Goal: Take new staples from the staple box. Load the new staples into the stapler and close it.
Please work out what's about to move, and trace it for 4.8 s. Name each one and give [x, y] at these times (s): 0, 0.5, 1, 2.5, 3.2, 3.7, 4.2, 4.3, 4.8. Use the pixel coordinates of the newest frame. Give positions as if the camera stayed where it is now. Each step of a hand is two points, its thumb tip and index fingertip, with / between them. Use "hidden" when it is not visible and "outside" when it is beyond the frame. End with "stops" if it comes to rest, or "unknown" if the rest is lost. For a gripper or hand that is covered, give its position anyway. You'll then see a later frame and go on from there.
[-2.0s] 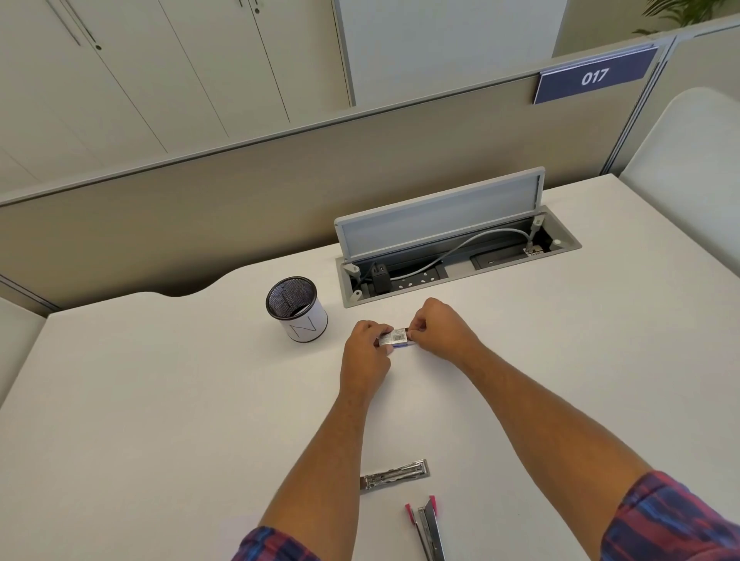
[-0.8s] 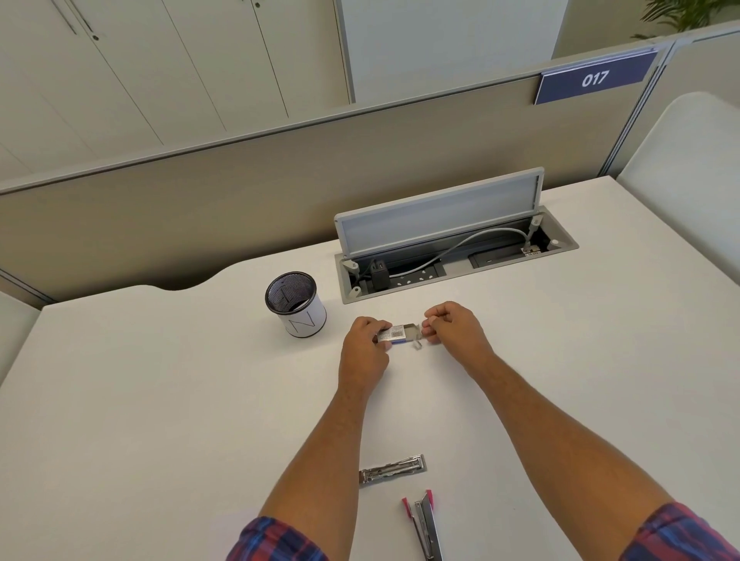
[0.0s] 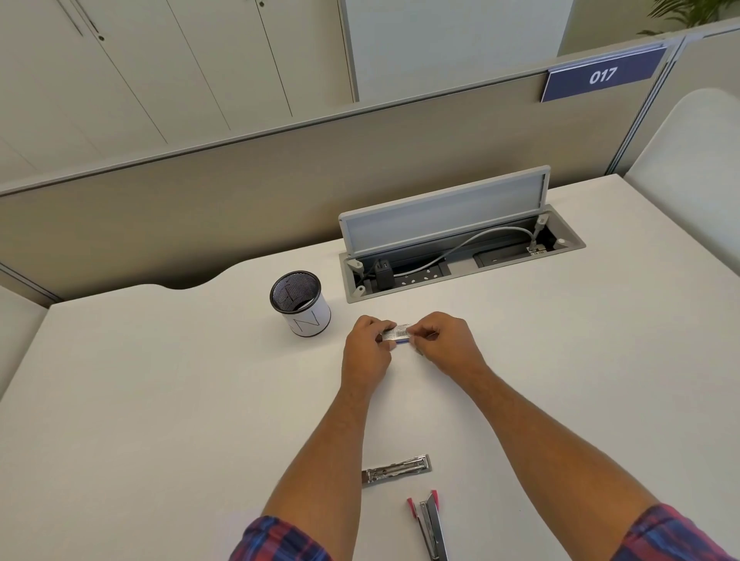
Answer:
small blue and white staple box: [397, 334] [397, 333] [399, 334] [393, 374] stops
purple and metal stapler: [383, 473] [383, 473] [383, 473] [375, 466] [384, 441] [386, 450] [385, 459] stops
small strip of staples: [420, 346] [419, 344] [418, 343] [373, 497] hidden hidden hidden hidden hidden
left hand: [387, 344]/[390, 325] [388, 342]/[389, 322] [392, 349]/[391, 318] [364, 491]/[363, 477] [350, 481]/[360, 480] [359, 503]/[371, 481] [361, 515]/[370, 504] stops
right hand: [417, 338]/[413, 331] [420, 335]/[413, 329] [414, 347]/[419, 332] [381, 499]/[377, 495] [420, 473]/[413, 466] [402, 495]/[393, 488] [405, 503]/[396, 496] [405, 508]/[392, 499] [404, 516]/[388, 511]

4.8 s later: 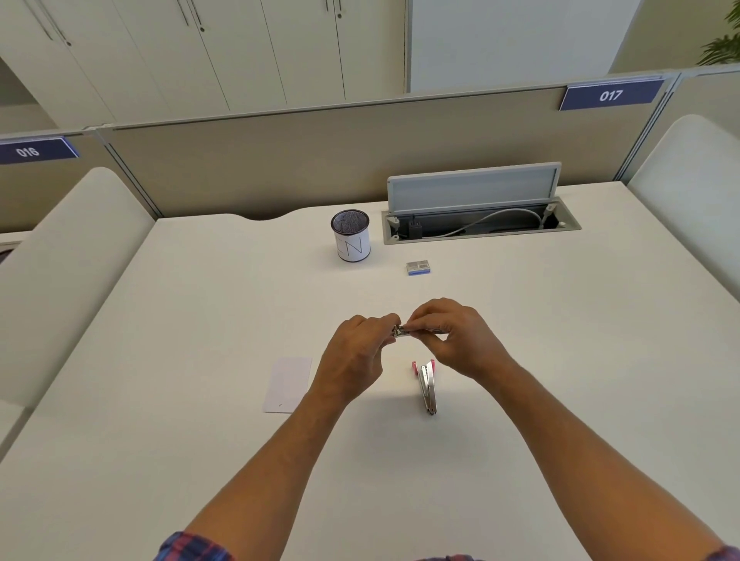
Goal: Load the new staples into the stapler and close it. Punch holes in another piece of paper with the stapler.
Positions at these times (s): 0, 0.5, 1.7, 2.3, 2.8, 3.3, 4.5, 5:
purple and metal stapler: [400, 331] [402, 331] [411, 337] [390, 344] [388, 335] [391, 362] [396, 367] [393, 374]
left hand: [385, 337]/[394, 325] [386, 339]/[393, 324] [385, 335]/[383, 331] [370, 332]/[343, 339] [358, 340]/[362, 342] [380, 317]/[395, 329] [299, 364]/[291, 351] [282, 388]/[263, 383]
right hand: [415, 334]/[406, 328] [424, 341]/[419, 335] [446, 326]/[445, 316] [422, 313]/[420, 311] [430, 309]/[430, 306] [387, 330]/[393, 329] [377, 326]/[383, 355] [371, 335]/[378, 360]

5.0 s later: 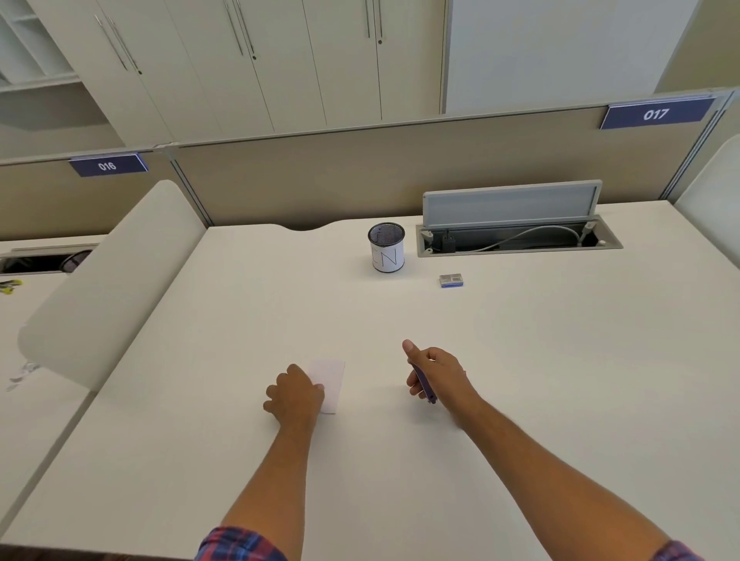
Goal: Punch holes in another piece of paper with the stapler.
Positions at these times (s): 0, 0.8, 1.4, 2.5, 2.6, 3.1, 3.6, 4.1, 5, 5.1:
purple and metal stapler: [424, 383] [420, 353] [420, 376] [437, 342] [437, 342] [431, 364] [427, 359] [414, 364] stops
small white paper: [326, 385] [380, 378] [388, 371] [394, 356] [397, 356] [373, 340] [373, 334] [369, 319] [394, 323] [395, 323]
left hand: [317, 388]/[299, 383] [377, 379]/[373, 380] [374, 348]/[392, 356] [387, 357]/[389, 346] [393, 358]/[396, 354] [373, 347]/[374, 344] [373, 342]/[374, 339] [374, 328]/[373, 328] [396, 336]/[388, 339] [398, 337]/[390, 341]
right hand: [406, 341]/[411, 366] [389, 360]/[398, 350] [426, 378]/[399, 366] [406, 345]/[417, 351] [406, 344]/[419, 349] [410, 330]/[408, 336] [426, 328]/[406, 340] [401, 346]/[398, 329] [397, 338]/[392, 334] [395, 335]/[391, 333]

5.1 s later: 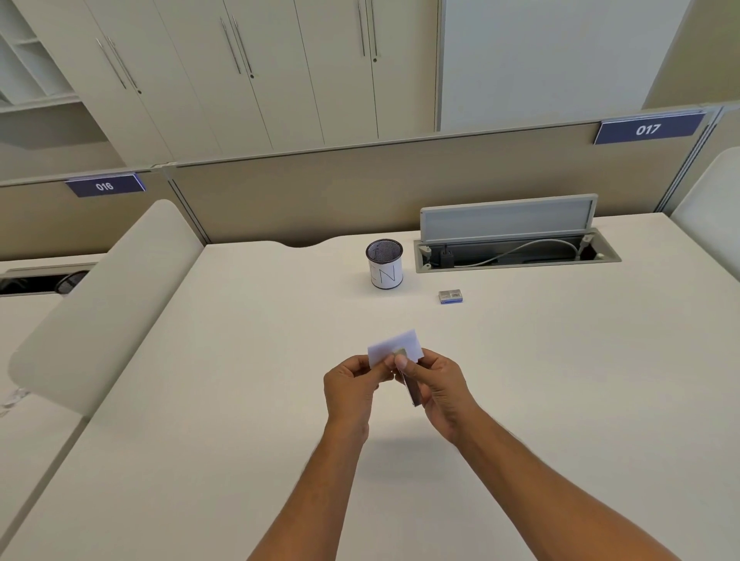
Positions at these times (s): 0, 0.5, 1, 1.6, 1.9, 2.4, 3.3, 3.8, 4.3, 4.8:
purple and metal stapler: [410, 383] [410, 384] [418, 383] [416, 384] [417, 381] [415, 379] [414, 381] [420, 375] [449, 363] [451, 362]
left hand: [397, 360]/[390, 363] [397, 360]/[386, 364] [394, 358]/[394, 364] [392, 361]/[393, 366] [392, 357]/[394, 361] [388, 356]/[389, 361] [404, 349]/[407, 354] [395, 349]/[408, 354] [404, 360]/[410, 363] [399, 354]/[418, 360]
right hand: [395, 358]/[391, 355] [398, 360]/[390, 358] [403, 355]/[396, 356] [403, 354]/[396, 358] [404, 351]/[398, 355] [401, 350]/[396, 354] [397, 355]/[394, 356] [412, 340]/[399, 349] [416, 346]/[413, 351] [415, 340]/[423, 345]

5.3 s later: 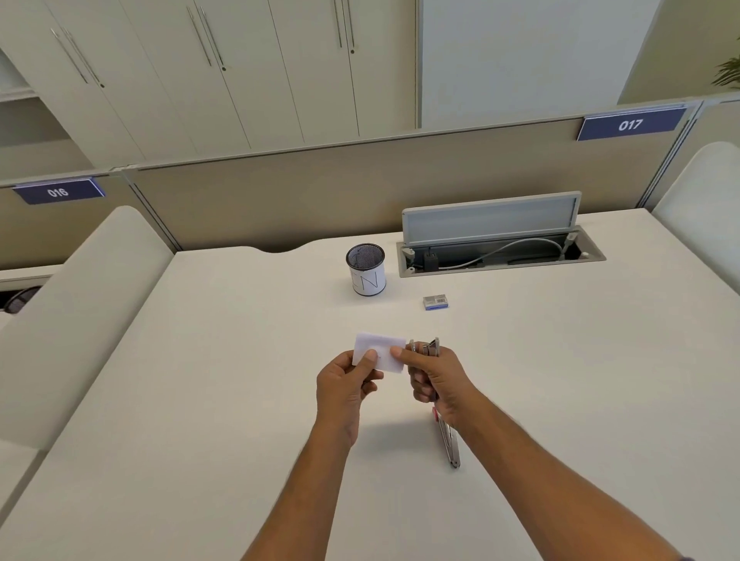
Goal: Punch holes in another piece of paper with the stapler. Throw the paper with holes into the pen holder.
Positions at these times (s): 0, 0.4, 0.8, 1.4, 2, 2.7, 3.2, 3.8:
purple and metal stapler: [427, 353] [419, 325] [422, 267] [401, 240] [392, 243] [406, 389] [406, 434] [400, 432]
small white paper: [379, 353] [371, 321] [380, 270] [377, 249] [370, 258] [371, 264] stops
left hand: [372, 356]/[375, 357] [368, 325]/[368, 328] [362, 289]/[353, 280] [375, 291]/[363, 267] [380, 288]/[369, 265] [395, 370]/[399, 394] [396, 411]/[390, 437] [391, 412]/[389, 429]
right hand: [392, 352]/[409, 361] [389, 325]/[394, 329] [394, 270]/[400, 276] [387, 242]/[394, 248] [370, 242]/[385, 257] [416, 371]/[413, 396] [418, 419]/[414, 436] [415, 433]/[412, 435]

